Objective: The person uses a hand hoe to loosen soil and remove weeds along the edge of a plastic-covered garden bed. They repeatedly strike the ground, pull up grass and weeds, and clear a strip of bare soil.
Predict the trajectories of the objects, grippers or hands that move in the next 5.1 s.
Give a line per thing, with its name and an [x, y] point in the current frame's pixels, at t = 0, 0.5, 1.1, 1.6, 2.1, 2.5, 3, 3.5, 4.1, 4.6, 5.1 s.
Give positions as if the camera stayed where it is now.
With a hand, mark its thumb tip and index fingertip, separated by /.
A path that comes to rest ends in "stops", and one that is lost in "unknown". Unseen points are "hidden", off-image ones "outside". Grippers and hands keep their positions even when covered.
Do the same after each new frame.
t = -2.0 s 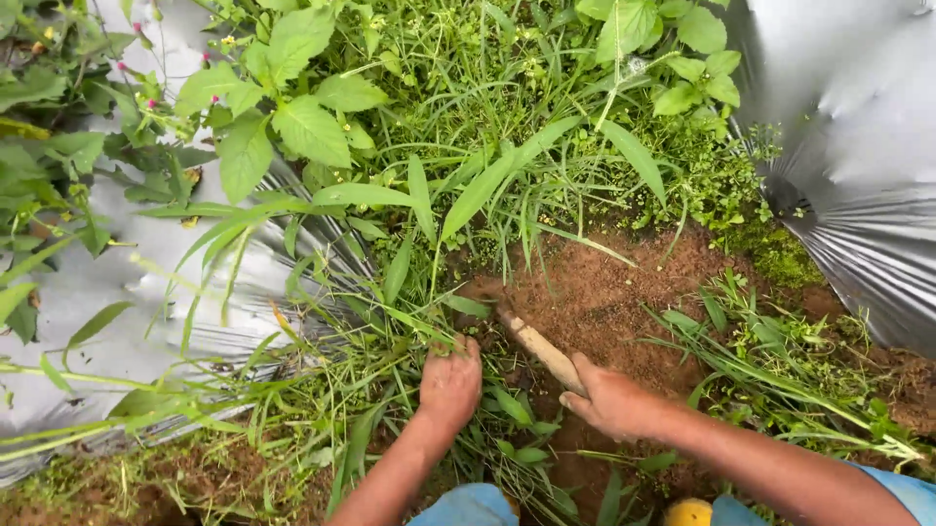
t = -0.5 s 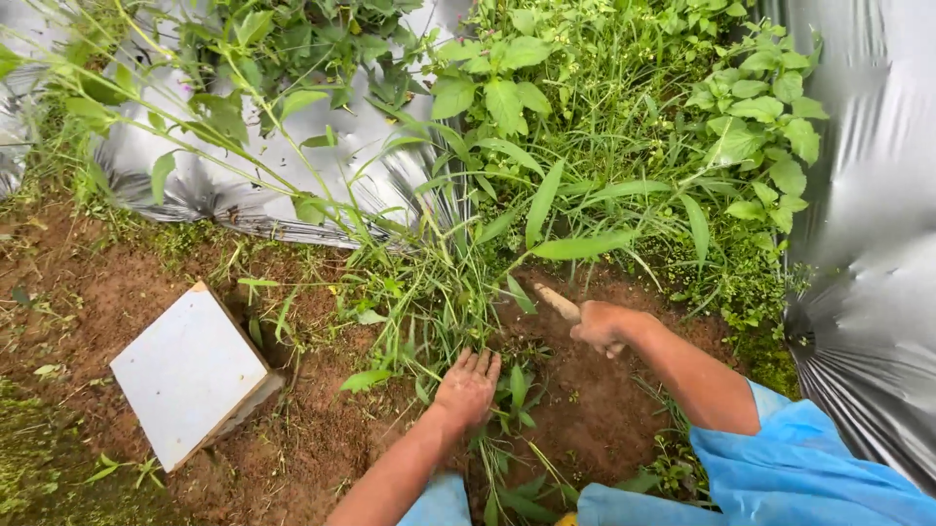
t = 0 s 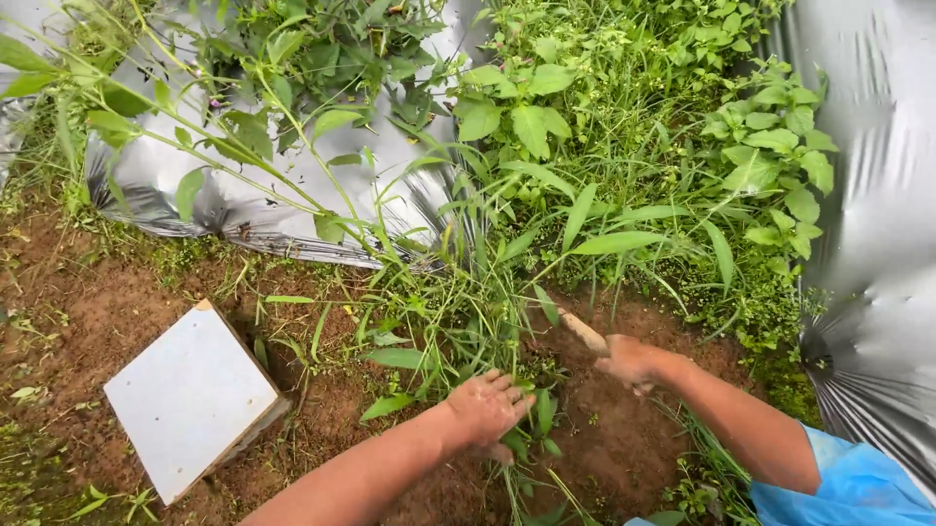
hand hoe with wooden handle: [576, 327] [581, 346] [583, 396] [585, 345] [574, 349] [578, 343] [538, 300] [556, 294] [560, 258] [559, 260] [532, 306]
bunch of grass and weeds: [475, 343] [471, 339] [465, 362] [462, 356] [471, 353] [467, 358] [464, 366] [464, 373] [466, 379] stops
left hand: [517, 465]/[536, 396] [555, 395]/[535, 355] [520, 406]/[508, 391] [527, 407]/[518, 392] [486, 325]/[534, 294] [462, 348]/[465, 311] [461, 348]/[456, 343] [461, 352]/[459, 347] [463, 356]/[460, 348] [459, 362]/[459, 351] [459, 365]/[460, 355]
right hand: [597, 365]/[608, 351] [591, 393]/[600, 374] [594, 462]/[607, 431] [586, 398]/[594, 379] [594, 413]/[606, 389] [601, 406]/[610, 380] [551, 367]/[556, 350] [562, 360]/[570, 353] [545, 337]/[553, 333] [544, 333]/[548, 323] [557, 365]/[552, 350]

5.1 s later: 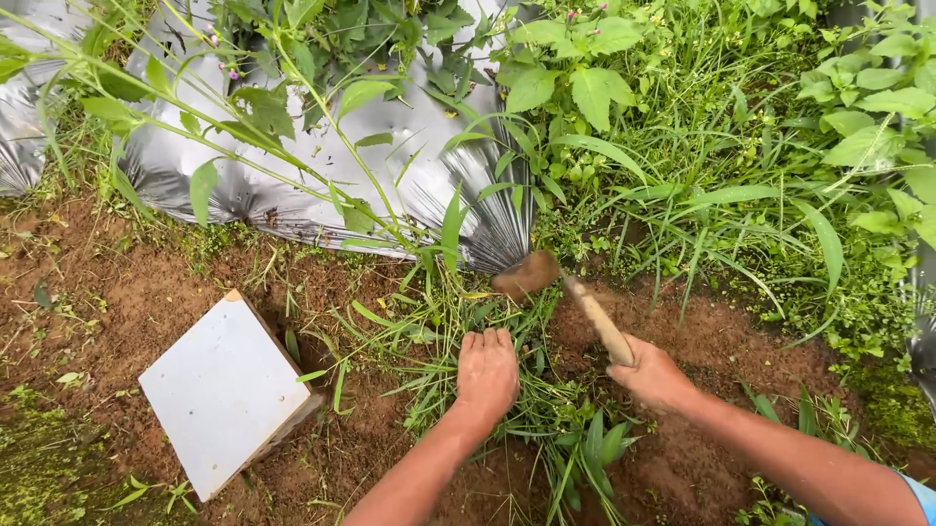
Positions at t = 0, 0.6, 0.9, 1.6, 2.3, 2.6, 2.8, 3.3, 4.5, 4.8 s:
hand hoe with wooden handle: [582, 298] [617, 267] [592, 313] [565, 271] [545, 309] [533, 262] [500, 292] [531, 259] [552, 271] [534, 340]
bunch of grass and weeds: [515, 383] [517, 390] [517, 385] [518, 396] [514, 402] [513, 405] [516, 400] [524, 409] [534, 424] [532, 425]
left hand: [501, 364]/[502, 353] [503, 366]/[505, 353] [489, 381]/[503, 347] [490, 390]/[502, 350] [499, 389]/[500, 369] [502, 390]/[502, 372] [506, 392]/[503, 369] [511, 396]/[508, 374] [510, 395]/[480, 371] [504, 410]/[508, 378]
right hand: [612, 366]/[606, 348] [614, 351]/[611, 342] [615, 388]/[610, 369] [592, 348]/[588, 340] [592, 362]/[581, 358] [557, 325]/[555, 319] [558, 348]/[553, 342] [552, 338]/[554, 331] [576, 355]/[567, 339] [590, 399]/[568, 374]

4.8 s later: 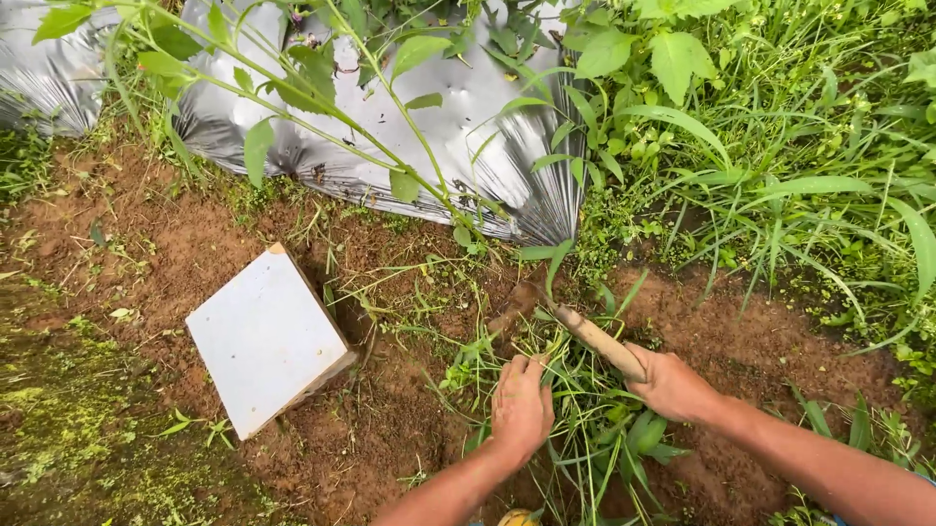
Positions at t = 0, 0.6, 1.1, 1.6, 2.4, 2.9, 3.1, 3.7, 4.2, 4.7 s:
hand hoe with wooden handle: [576, 324] [599, 319] [651, 247] [637, 260] [612, 286] [623, 295] [611, 337] [711, 248] [678, 296] [676, 426]
bunch of grass and weeds: [567, 409] [570, 410] [573, 418] [572, 428] [572, 431] [578, 436] [581, 442] [588, 436] [595, 440] [598, 459]
left hand: [540, 391]/[546, 360] [541, 398]/[543, 365] [540, 406]/[552, 367] [526, 434]/[565, 398] [533, 434]/[566, 409] [534, 446]/[569, 433] [531, 446]/[568, 436] [588, 440]/[582, 427] [597, 446]/[596, 426] [576, 481]/[606, 465]
right hand: [631, 389]/[610, 361] [645, 391]/[638, 386] [640, 344]/[642, 341] [640, 354]/[638, 350] [641, 362]/[634, 338] [658, 369]/[649, 357] [665, 393]/[650, 370] [678, 329]/[682, 324] [678, 379]/[677, 373] [725, 514]/[709, 466]

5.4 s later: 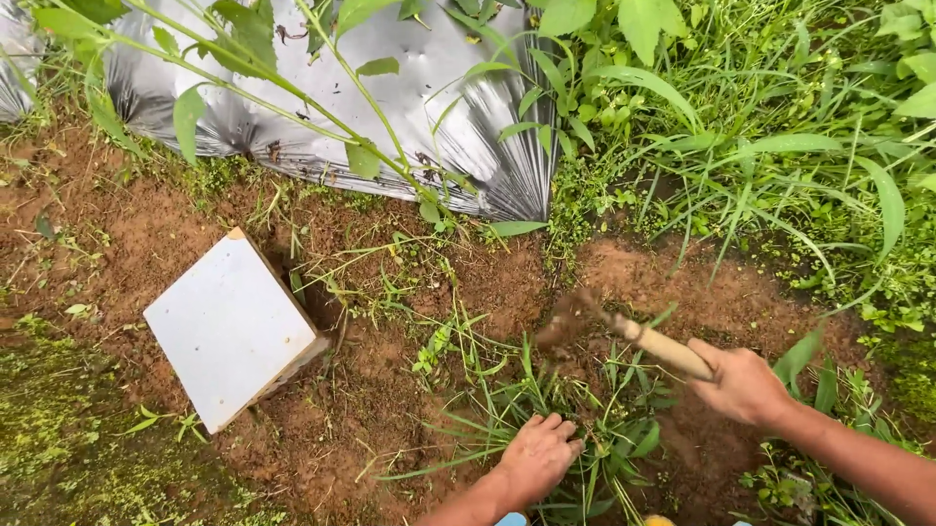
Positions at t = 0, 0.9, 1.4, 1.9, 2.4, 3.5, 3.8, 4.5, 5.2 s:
hand hoe with wooden handle: [632, 332] [586, 348] [574, 349] [596, 363] [668, 380] [652, 316] [672, 405] [715, 306] [692, 421]
bunch of grass and weeds: [578, 431] [574, 442] [571, 440] [569, 448] [591, 462] [602, 469] [602, 471] [609, 469] [624, 483]
left hand: [562, 454]/[575, 439] [558, 468]/[577, 458] [563, 474]/[578, 466] [564, 475]/[578, 469] [580, 494]/[603, 484] [603, 492]/[600, 455] [602, 494]/[602, 457] [607, 483]/[598, 429] [643, 502]/[585, 431]
right hand: [689, 377]/[680, 367] [657, 391]/[633, 373] [653, 387]/[622, 357] [672, 422]/[653, 387] [724, 453]/[707, 431] [698, 404]/[686, 381] [734, 492]/[725, 435] [721, 406]/[723, 380] [746, 519]/[743, 464]

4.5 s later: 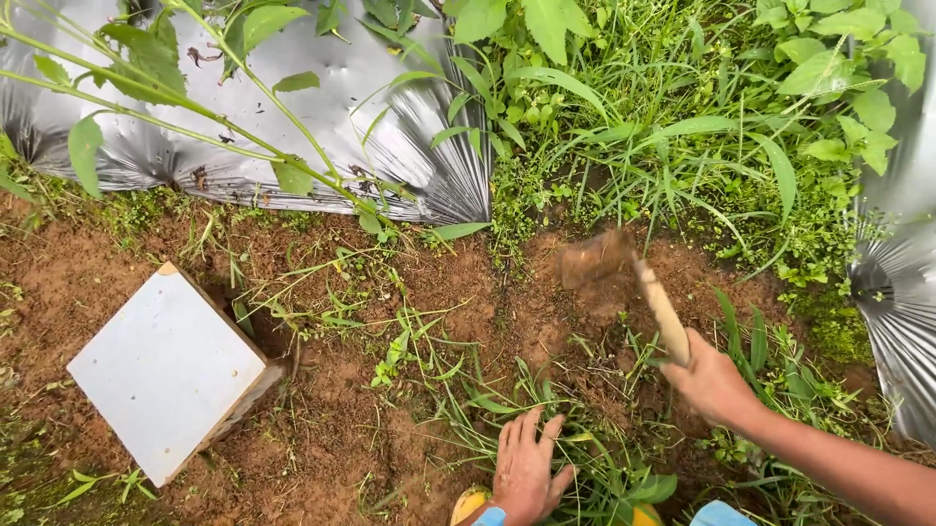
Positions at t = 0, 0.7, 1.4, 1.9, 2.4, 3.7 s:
hand hoe with wooden handle: [649, 283] [646, 396] [890, 413] [859, 309] [576, 249] [469, 247]
bunch of grass and weeds: [578, 456] [594, 467] outside [816, 506] [689, 423] [689, 423]
tall branching leafy weed: [193, 105] [193, 105] [193, 105] [193, 105] [193, 105] [352, 398]
left hand: [574, 469]/[560, 417] [609, 481]/[548, 422] [804, 463]/[774, 434] [759, 488]/[751, 408] [498, 334]/[503, 312] [403, 302]/[405, 311]
right hand: [666, 377]/[666, 352] [703, 480]/[695, 429] outside [909, 418]/[912, 410] [607, 334]/[614, 305] [512, 316]/[514, 306]

